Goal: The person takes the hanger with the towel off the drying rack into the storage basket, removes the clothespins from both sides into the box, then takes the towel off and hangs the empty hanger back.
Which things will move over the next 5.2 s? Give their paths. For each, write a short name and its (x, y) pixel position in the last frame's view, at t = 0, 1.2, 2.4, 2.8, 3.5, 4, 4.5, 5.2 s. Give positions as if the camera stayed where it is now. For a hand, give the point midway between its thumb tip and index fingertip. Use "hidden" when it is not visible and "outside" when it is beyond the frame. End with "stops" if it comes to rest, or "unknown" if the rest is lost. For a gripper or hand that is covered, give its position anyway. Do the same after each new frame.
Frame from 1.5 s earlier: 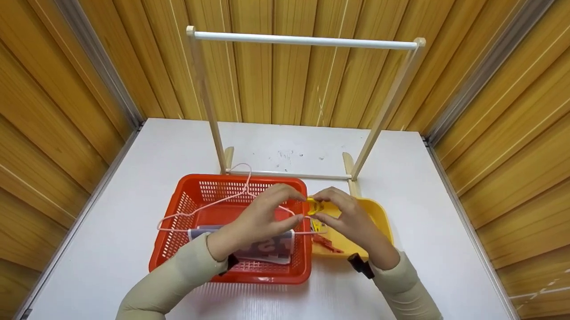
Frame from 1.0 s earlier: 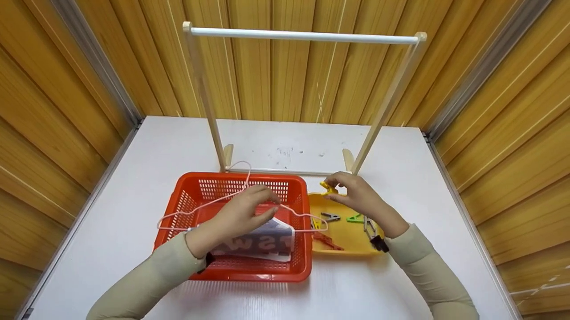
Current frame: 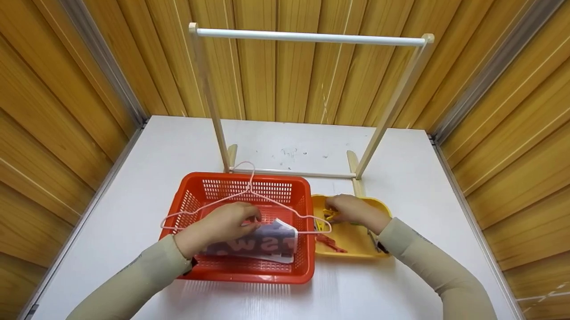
pink wire hanger: (248, 192) (248, 192) (248, 192) (248, 192) (249, 192) (244, 187) (237, 192) (241, 176)
left hand: (265, 228) (260, 227) (256, 226) (257, 225) (255, 224) (254, 223) (252, 227) (251, 222)
right hand: (333, 220) (332, 221) (319, 198) (293, 201) (284, 210) (282, 209) (278, 210) (284, 196)

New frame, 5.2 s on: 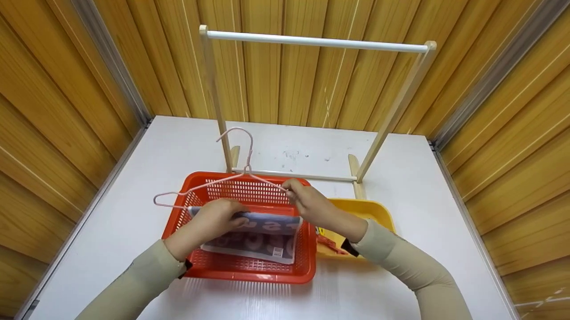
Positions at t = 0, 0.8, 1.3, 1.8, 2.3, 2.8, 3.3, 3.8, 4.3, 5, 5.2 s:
pink wire hanger: (247, 175) (252, 172) (255, 175) (259, 181) (272, 171) (291, 176) (327, 160) (344, 156) (348, 149) (356, 141) (359, 138)
blue-gray towel with pink letters: (248, 236) (247, 234) (246, 230) (252, 219) (250, 203) (226, 196) (232, 201) (239, 214) (255, 225) (256, 240) (258, 240)
left hand: (253, 221) (254, 214) (252, 206) (255, 189) (245, 159) (218, 142) (220, 155) (236, 180) (259, 198) (254, 220) (255, 221)
right hand: (288, 196) (291, 194) (291, 201) (293, 206) (299, 210) (320, 203) (351, 193) (364, 191) (368, 186) (376, 180) (377, 177)

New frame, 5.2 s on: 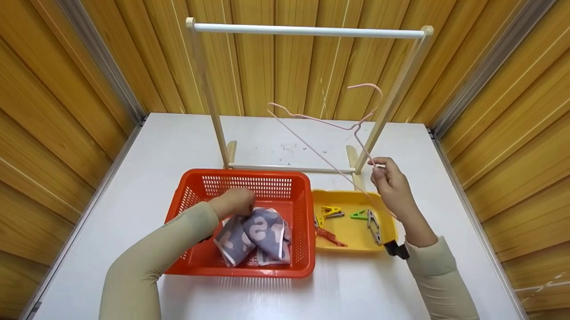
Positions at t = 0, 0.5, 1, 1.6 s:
pink wire hanger: (355, 130) (370, 115) (387, 102) (398, 76)
left hand: (254, 216) (265, 206) (275, 203) (277, 223)
right hand: (375, 169) (389, 157) (403, 146) (409, 121)

